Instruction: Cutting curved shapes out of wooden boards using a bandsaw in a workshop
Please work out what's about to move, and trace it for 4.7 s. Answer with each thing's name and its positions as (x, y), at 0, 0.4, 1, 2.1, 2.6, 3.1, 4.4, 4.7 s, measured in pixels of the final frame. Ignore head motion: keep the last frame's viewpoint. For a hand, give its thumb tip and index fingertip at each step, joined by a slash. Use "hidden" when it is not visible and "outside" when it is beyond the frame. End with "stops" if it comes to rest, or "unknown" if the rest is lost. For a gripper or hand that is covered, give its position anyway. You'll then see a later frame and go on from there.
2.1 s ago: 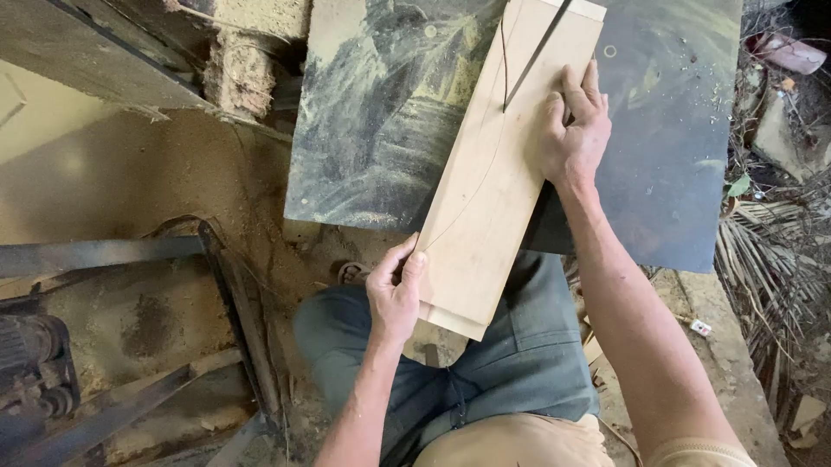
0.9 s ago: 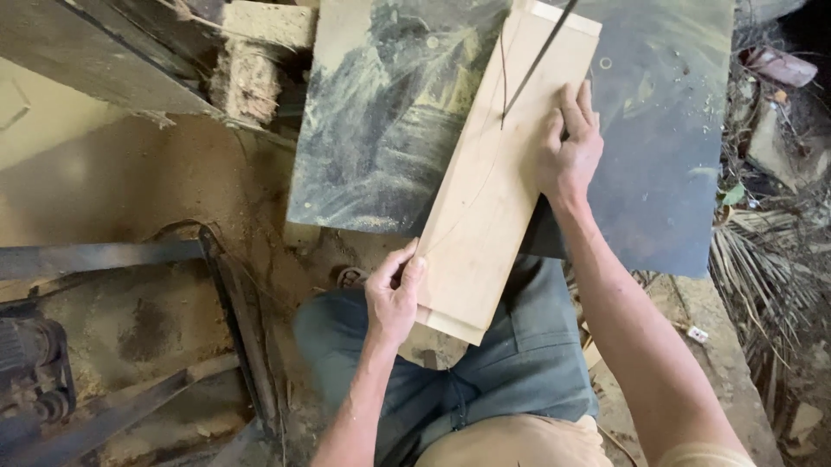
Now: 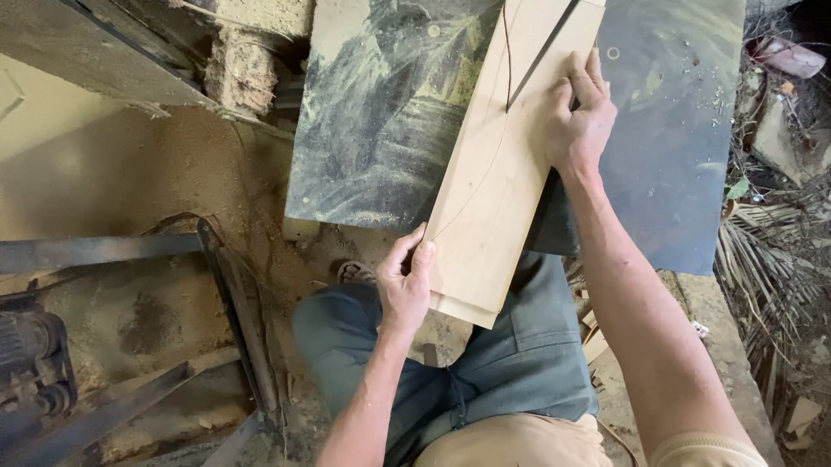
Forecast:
wooden board with curved cut: (513, 153) (515, 148) (516, 146) (516, 139) (517, 135) (517, 132) (517, 125) (517, 123)
left hand: (427, 246)/(424, 227) (431, 244)/(428, 227) (438, 243)/(435, 226) (441, 232)/(438, 215) (445, 226)/(441, 206) (447, 222)/(444, 203) (452, 213)/(447, 198) (452, 212)/(447, 198)
right hand: (566, 89)/(573, 54) (566, 81)/(571, 47) (566, 75)/(571, 39) (565, 63)/(569, 28) (567, 60)/(567, 22) (562, 53)/(558, 15) (568, 46)/(544, 8) (571, 40)/(552, 26)

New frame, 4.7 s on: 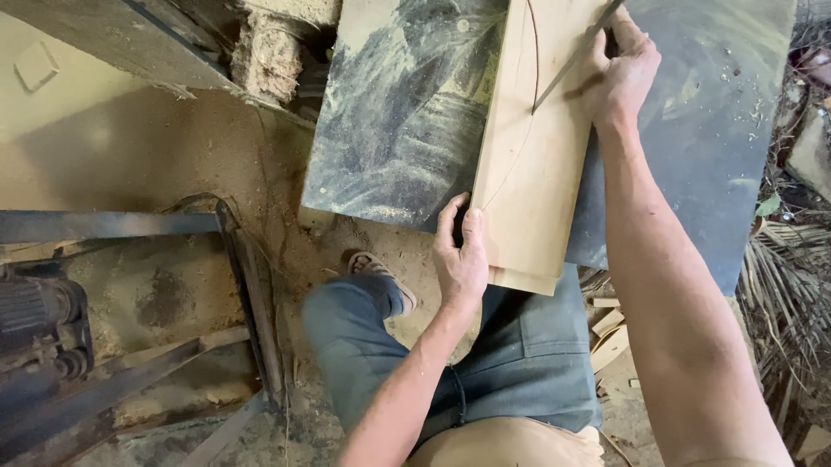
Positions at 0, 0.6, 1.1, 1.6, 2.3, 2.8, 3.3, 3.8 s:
wooden board with curved cut: (545, 126) (552, 111) (551, 114) (552, 113) (553, 112) (552, 109) stops
left hand: (471, 212)/(466, 198) (470, 206)/(464, 193) (514, 244)/(473, 191) (517, 246)/(475, 191) (519, 241)/(474, 188) (522, 236)/(477, 185) (527, 256)/(476, 190) (531, 253)/(478, 189)
right hand: (609, 42)/(590, 26) (543, 208)/(576, 144) (512, 285)/(551, 198) (514, 278)/(549, 193) (517, 278)/(553, 189) (517, 279)/(556, 185) (521, 280)/(558, 181) (524, 278)/(560, 179)

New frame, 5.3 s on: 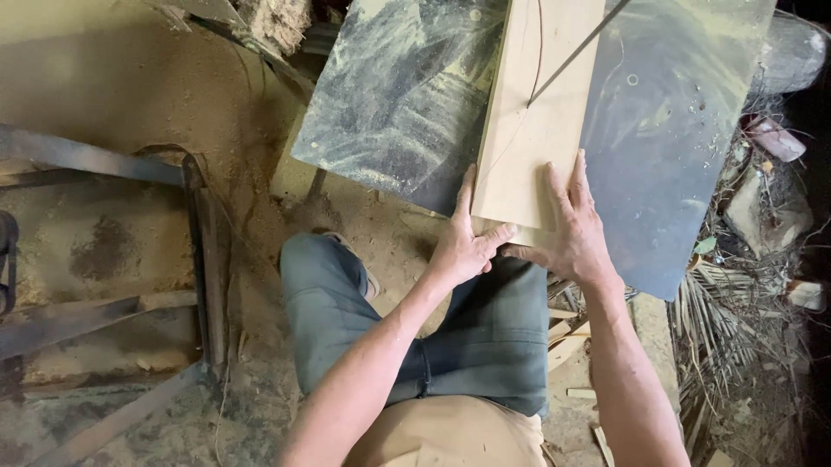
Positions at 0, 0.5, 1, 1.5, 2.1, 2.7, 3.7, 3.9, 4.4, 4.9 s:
wooden board with curved cut: (548, 99) (549, 98) (549, 98) (547, 95) (548, 92) (549, 89) (551, 86) stops
left hand: (518, 222)/(472, 165) (503, 243)/(470, 183) (496, 241)/(471, 189) (498, 237)/(474, 184) (498, 235)/(477, 182) (498, 231)/(478, 180) (503, 226)/(482, 176) (503, 224)/(483, 184) (509, 220)/(484, 193) (512, 215)/(487, 195)
right hand: (509, 256)/(550, 165) (513, 261)/(550, 161) (517, 262)/(554, 157) (518, 259)/(555, 152) (519, 253)/(557, 148) (511, 243)/(560, 147) (517, 236)/(564, 139) (518, 234)/(564, 138) (523, 233)/(567, 133) (529, 224)/(569, 127)

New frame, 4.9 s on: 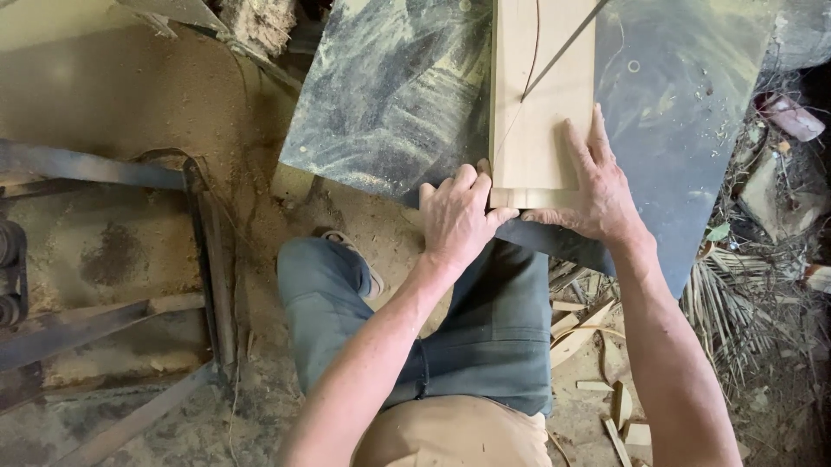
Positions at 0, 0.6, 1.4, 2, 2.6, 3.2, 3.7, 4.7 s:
wooden board with curved cut: (551, 75) (551, 74) (551, 72) (551, 63) (556, 34) (554, 16) (553, 13) (559, 8)
left hand: (510, 215)/(483, 195) (513, 211)/(487, 191) (527, 205)/(489, 184) (520, 199)/(494, 184) (468, 60)/(467, 46) (526, 25)/(501, 0) (516, 22)/outside (518, 15)/outside
right hand: (528, 223)/(567, 121) (531, 219)/(568, 118) (541, 203)/(575, 104) (532, 203)/(568, 113) (534, 197)/(574, 109) (537, 194)/(575, 106) (536, 191)/(574, 101) (537, 184)/(576, 95)

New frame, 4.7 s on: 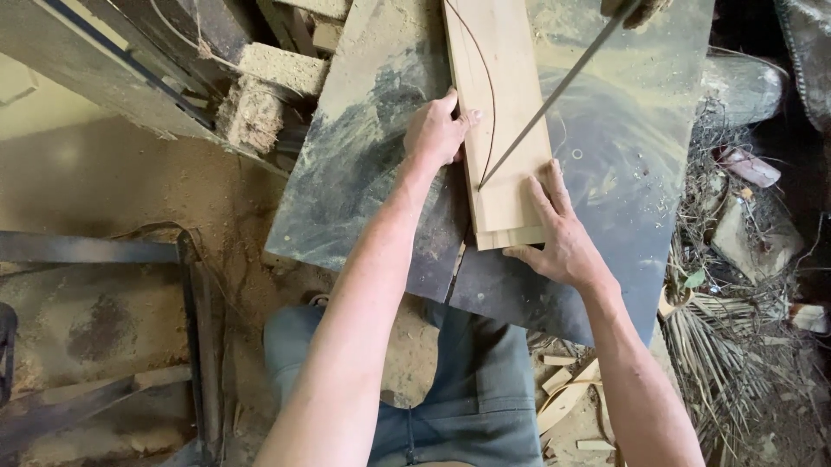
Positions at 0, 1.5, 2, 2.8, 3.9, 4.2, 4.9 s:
wooden board with curved cut: (506, 109) (519, 105) (524, 106) (536, 105) (581, 89) (618, 139) hidden
curved wooden offcut: hidden hidden (488, 101) (498, 100) (393, 118) (227, 331) hidden
left hand: (474, 113)/(455, 93) (489, 107)/(464, 80) (494, 105)/(469, 77) (497, 99)/(483, 78) (386, 175)/(366, 152) (223, 384)/(188, 327) outside/(448, 395)
right hand: (503, 257)/(528, 179) (500, 244)/(535, 172) (499, 241)/(536, 172) (493, 239)/(537, 171) (532, 100)/(611, 78) (577, 203)/(646, 187) unknown

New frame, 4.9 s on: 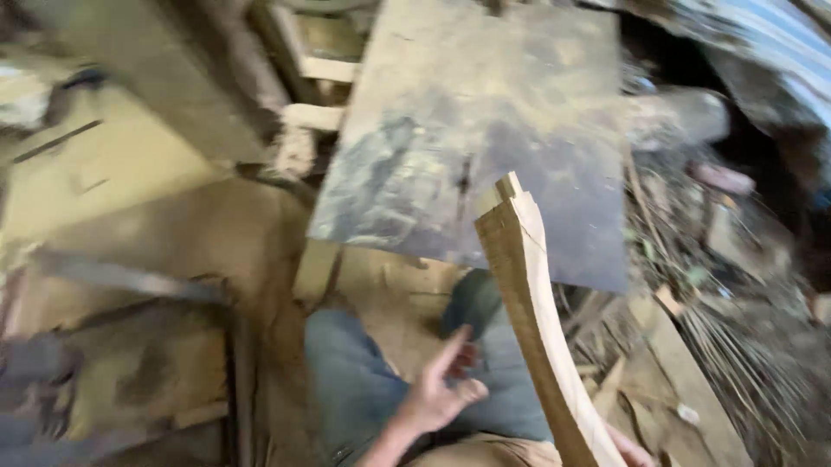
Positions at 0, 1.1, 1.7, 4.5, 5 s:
wooden board with curved cut: hidden (324, 318) (302, 310) outside hidden
pale yellow rectangular board: hidden outside outside outside (135, 423)
left hand: (480, 385)/(463, 331) (359, 360)/(313, 319) (329, 358)/(324, 360) (198, 453)/(195, 374) unknown

